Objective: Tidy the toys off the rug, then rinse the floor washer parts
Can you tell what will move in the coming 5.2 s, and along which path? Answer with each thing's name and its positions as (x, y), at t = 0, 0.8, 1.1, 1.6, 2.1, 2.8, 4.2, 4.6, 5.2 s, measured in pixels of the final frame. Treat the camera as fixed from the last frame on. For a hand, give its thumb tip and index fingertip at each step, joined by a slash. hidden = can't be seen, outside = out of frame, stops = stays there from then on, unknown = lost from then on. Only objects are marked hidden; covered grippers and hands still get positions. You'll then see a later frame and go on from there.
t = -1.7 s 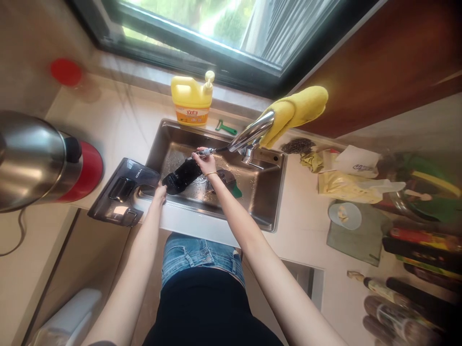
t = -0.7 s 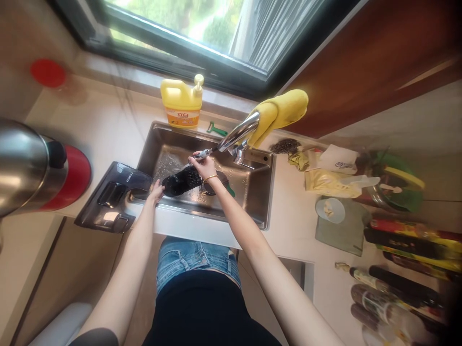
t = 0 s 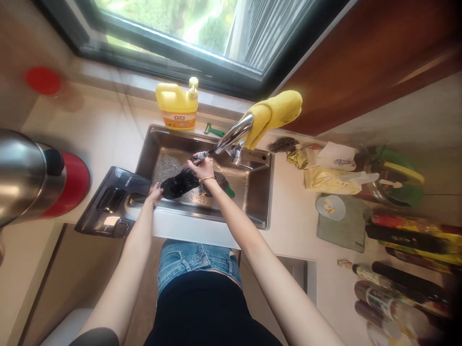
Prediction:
black floor washer tank lid insert: (179, 184) (172, 175) (172, 174) (172, 175) (170, 176) (172, 177) hidden (175, 181) (178, 177)
left hand: (166, 189)/(157, 182) (162, 182)/(148, 180) stops

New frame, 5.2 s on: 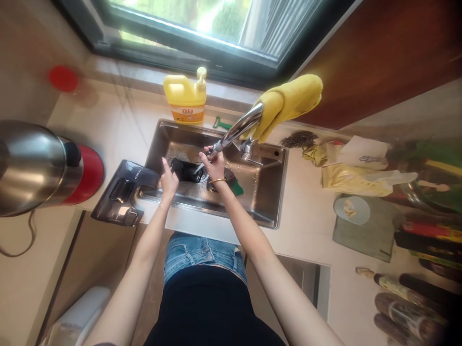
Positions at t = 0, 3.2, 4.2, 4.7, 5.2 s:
black floor washer tank lid insert: (186, 171) (178, 163) (178, 164) (177, 159) (175, 158)
chrome pull-out faucet sprayer: (214, 150) (204, 155) stops
left hand: (175, 174)/(163, 160) (167, 168)/(153, 158) (159, 167)/(138, 154) stops
right hand: (200, 153)/(206, 148) (193, 165)/(188, 161) (198, 168)/(195, 159) unknown

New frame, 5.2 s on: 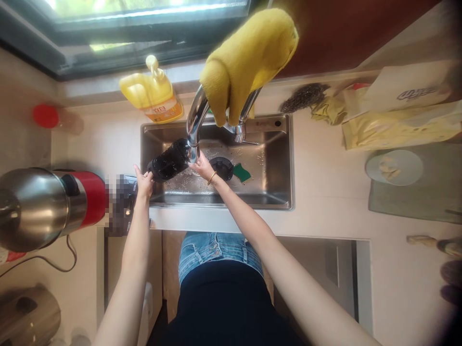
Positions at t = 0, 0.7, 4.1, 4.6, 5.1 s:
black floor washer tank lid insert: (169, 161) (169, 160) (179, 188) stops
dark translucent water tank: (222, 169) (222, 169) (218, 183) (226, 185) (229, 183)
left hand: (155, 171)/(133, 166) (154, 169)/(132, 165) (213, 179)/(196, 184) (221, 181)/(206, 185) (219, 182)/(203, 186)

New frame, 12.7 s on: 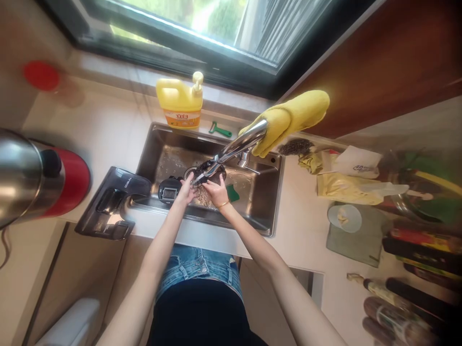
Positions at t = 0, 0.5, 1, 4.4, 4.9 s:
dark translucent water tank: (209, 174) (193, 175) (197, 175) (135, 172) (144, 191)
right hand: (205, 187)/(199, 187) (201, 191)/(195, 194) (201, 192)/(199, 193) (229, 198)/(235, 193) (232, 200)/(237, 198)

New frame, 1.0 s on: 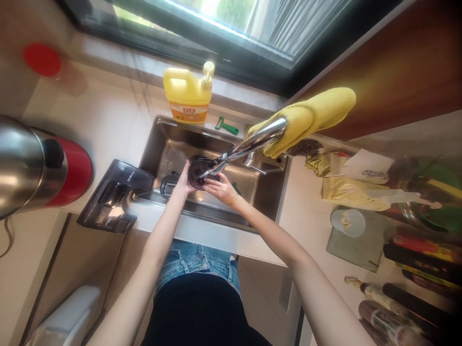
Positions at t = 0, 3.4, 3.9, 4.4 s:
dark translucent water tank: (201, 172) (140, 166) (148, 186) hidden
green and yellow sponge: (235, 188) (231, 189) (235, 195) (204, 198)
left hand: (189, 160)/(206, 163) (163, 178)/(100, 186) (172, 194)/(121, 203) unknown
right hand: (205, 189)/(203, 190) (231, 196)/(237, 191) (234, 198)/(239, 196) (211, 199)/(213, 191)

